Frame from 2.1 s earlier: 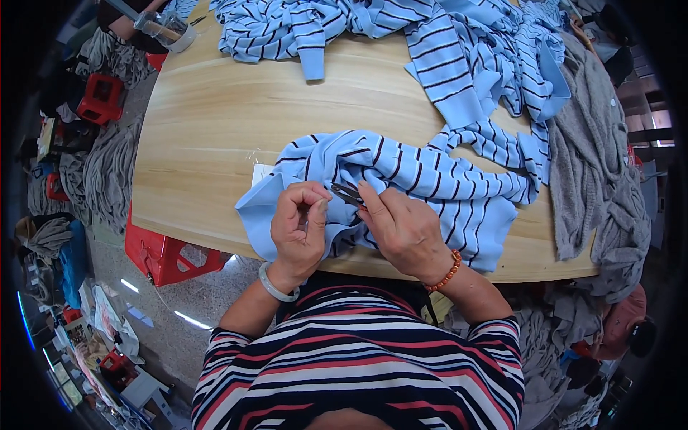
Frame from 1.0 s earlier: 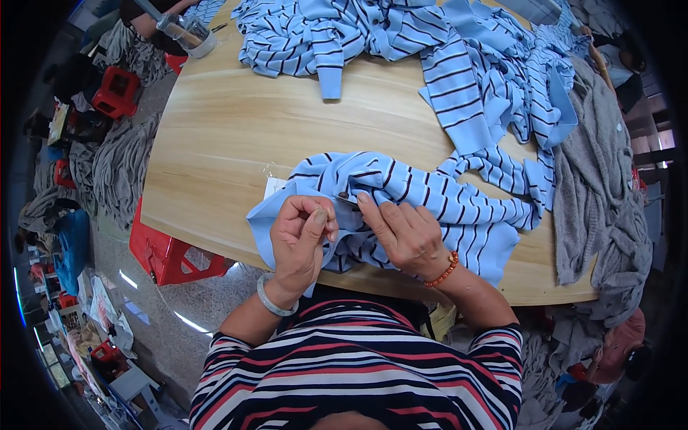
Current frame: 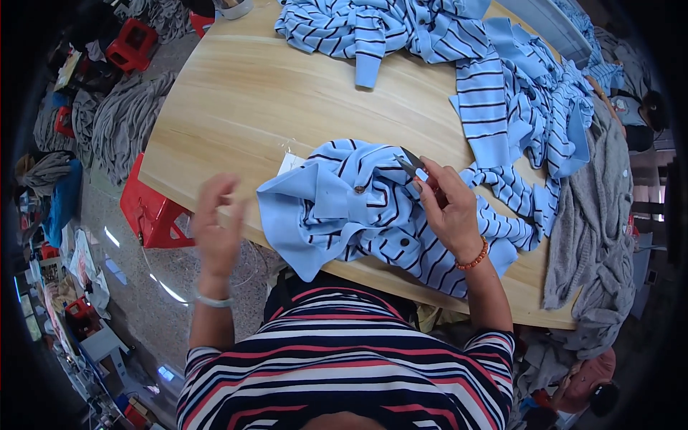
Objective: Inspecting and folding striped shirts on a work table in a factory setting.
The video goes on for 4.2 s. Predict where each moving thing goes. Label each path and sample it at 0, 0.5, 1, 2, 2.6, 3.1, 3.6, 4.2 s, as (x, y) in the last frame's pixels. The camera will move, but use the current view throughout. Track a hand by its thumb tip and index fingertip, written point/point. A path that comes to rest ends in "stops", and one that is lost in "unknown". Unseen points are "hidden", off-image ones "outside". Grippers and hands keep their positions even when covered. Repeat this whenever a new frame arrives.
orange-handled thread snips: (417, 171) (421, 196) (427, 197) (414, 206) (398, 208) (387, 214) (334, 197) (373, 189)
blue striped shirt: (382, 215) (382, 215) (404, 217) (397, 219) (434, 224) (408, 199) (409, 218) (395, 223)
left hand: (244, 204)/(232, 180) (364, 206)/(363, 176) (366, 197)/(364, 193) (345, 203)/(356, 191) (329, 169)/(328, 171) (333, 163)/(334, 161) (322, 170)/(323, 172) (202, 135)/(204, 137)
right hand: (421, 185)/(424, 160) (411, 211)/(420, 182) (418, 212)/(425, 185) (410, 221)/(417, 197) (400, 223)/(408, 197) (388, 232)/(394, 202) (346, 216)/(351, 194) (374, 205)/(383, 177)

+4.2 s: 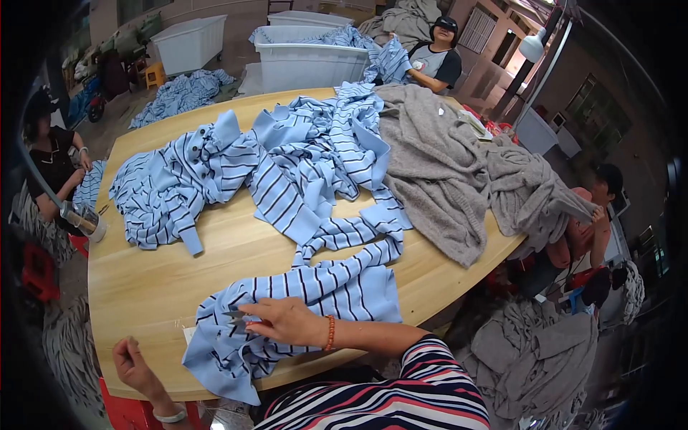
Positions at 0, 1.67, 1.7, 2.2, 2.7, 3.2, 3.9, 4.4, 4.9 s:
orange-handled thread snips: (245, 318) (86, 194) (86, 194) (85, 190) (87, 203) (85, 211) hidden hidden hidden
left hand: (129, 343)/(131, 344) (169, 268)/(168, 267) (169, 268)/(168, 267) (170, 268)/(168, 266) (171, 268)/(169, 267) (171, 270)/(169, 269) (168, 270)/(168, 270) (160, 276)/(161, 275) unknown
right hand: (251, 328)/(242, 307) (88, 187)/(87, 185) (87, 188)/(87, 186) (87, 182)/(86, 182) (85, 199)/(85, 196) (70, 207)/(67, 187) (90, 225)/(71, 208) (329, 257)/(322, 246) (360, 306)/(354, 297)

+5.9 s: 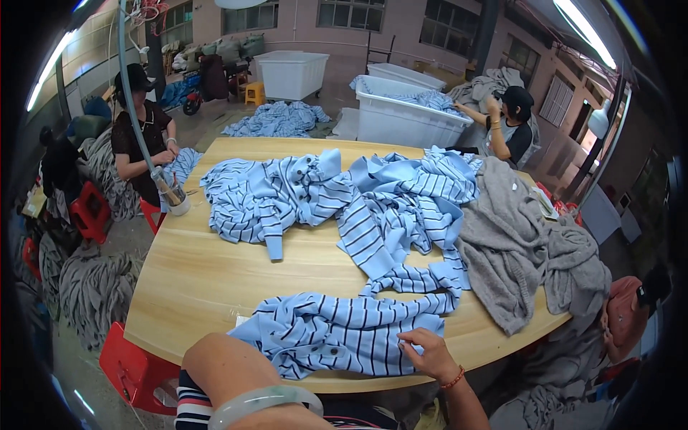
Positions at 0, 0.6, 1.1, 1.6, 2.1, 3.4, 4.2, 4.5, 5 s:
blue striped shirt: (339, 333) (339, 333) (339, 333) (339, 333) (335, 332) (368, 332) (393, 324) stops
left hand: outside outside outside outside (292, 356)/(289, 348) (321, 387)/(339, 377) (314, 354)/(315, 356) (318, 358)/(314, 360) (321, 362)/(318, 364)
right hand: (406, 342)/(404, 334) (394, 339)/(390, 331) (388, 346)/(387, 339) (378, 346)/(379, 330) (422, 314)/(415, 308) (349, 385)/(347, 379) (330, 368)/(328, 359) stops

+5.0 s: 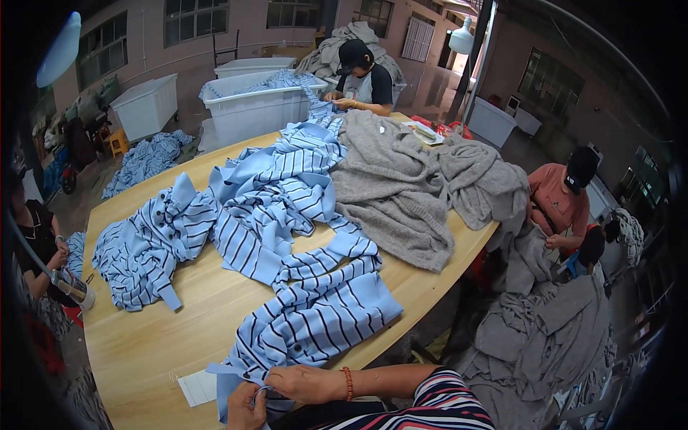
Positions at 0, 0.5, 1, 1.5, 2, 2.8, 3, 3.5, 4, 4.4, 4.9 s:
blue striped shirt: (312, 320) (316, 316) (303, 335) (281, 340) (280, 355) (283, 348) (280, 344) (284, 342) (290, 339) (296, 334) (298, 331)
left hand: (265, 391)/(265, 394) (254, 383)/(255, 386) (267, 387)/(269, 385) (259, 399)/(263, 396) (286, 410)/(282, 400) (248, 387)/(253, 385) (244, 389)/(246, 386) (251, 395)/(256, 392) (262, 402)/(255, 390) (257, 395)/(259, 392) (252, 395)/(255, 393)
right hand: (282, 390)/(271, 382) (274, 379)/(266, 377) (279, 384)/(278, 381) (273, 370)/(271, 367) (281, 401)/(273, 399) (289, 409)/(278, 407) (281, 406)/(268, 403) (263, 398)/(252, 391) (267, 395)/(255, 383) (272, 389)/(259, 385) (267, 395)/(262, 390)

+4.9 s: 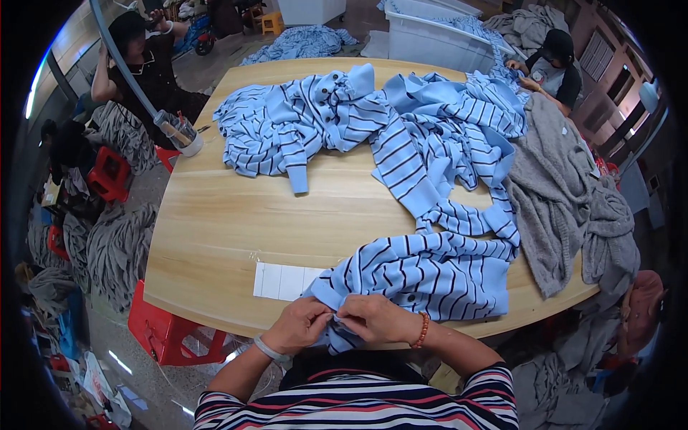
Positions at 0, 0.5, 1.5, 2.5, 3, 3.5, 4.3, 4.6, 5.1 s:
blue striped shirt: (419, 279) (352, 283) (476, 347) hidden hidden hidden hidden hidden hidden
blue striped shirt: (425, 161) (425, 161) (425, 161) (389, 164) (367, 174) (367, 174) (367, 174) (342, 187) (278, 234)
blue striped shirt: (468, 107) (468, 107) (468, 107) (468, 107) (468, 107) (417, 112) (387, 148) stops
gray knit sweater: (550, 191) (550, 191) (550, 191) (550, 191) (550, 191) (550, 191) (530, 176) (524, 169) (519, 177)
left hand: (329, 316)/(332, 315) (285, 294)/(255, 246) (314, 308)/(307, 279) (319, 321)/(308, 287) (313, 313)/(296, 279) (311, 315)/(290, 279) (314, 308)/(289, 276) (309, 301)/(288, 275) (196, 293)/(197, 281)
right hand: (344, 324)/(343, 317) (388, 298)/(383, 278) (481, 356)/(468, 308) (389, 168)/(397, 143) (436, 144)/(449, 108) (416, 149)/(410, 133) (489, 179)/(492, 169) (489, 178)/(491, 163) (395, 246)/(385, 234)

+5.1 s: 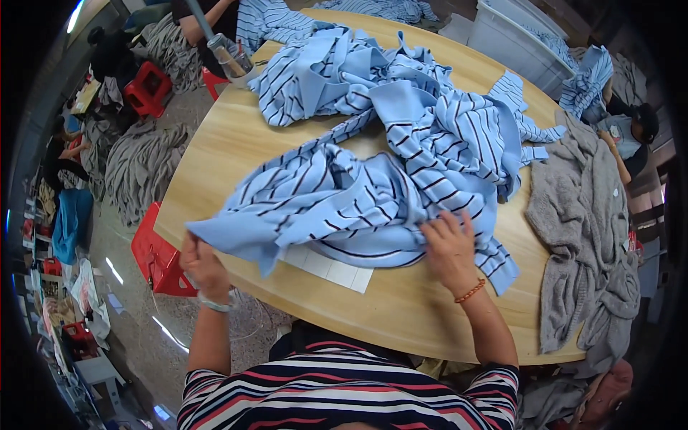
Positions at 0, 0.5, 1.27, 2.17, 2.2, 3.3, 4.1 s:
blue striped shirt: (323, 210) (309, 262) (399, 275) (422, 235) (416, 232) (368, 265) (384, 216)
left hand: (205, 237)/(210, 224) (259, 279)/(249, 255) (299, 276)/(301, 266) (229, 181)/(246, 159) (231, 175)/(248, 155) (353, 253)/(381, 203) (325, 237)/(332, 201)
right hand: (430, 243)/(424, 228) (427, 242)/(432, 224) (513, 274)/(516, 267) (569, 258)/(557, 256) (573, 256)/(560, 253) (462, 225)/(479, 193) (443, 271)/(447, 250)

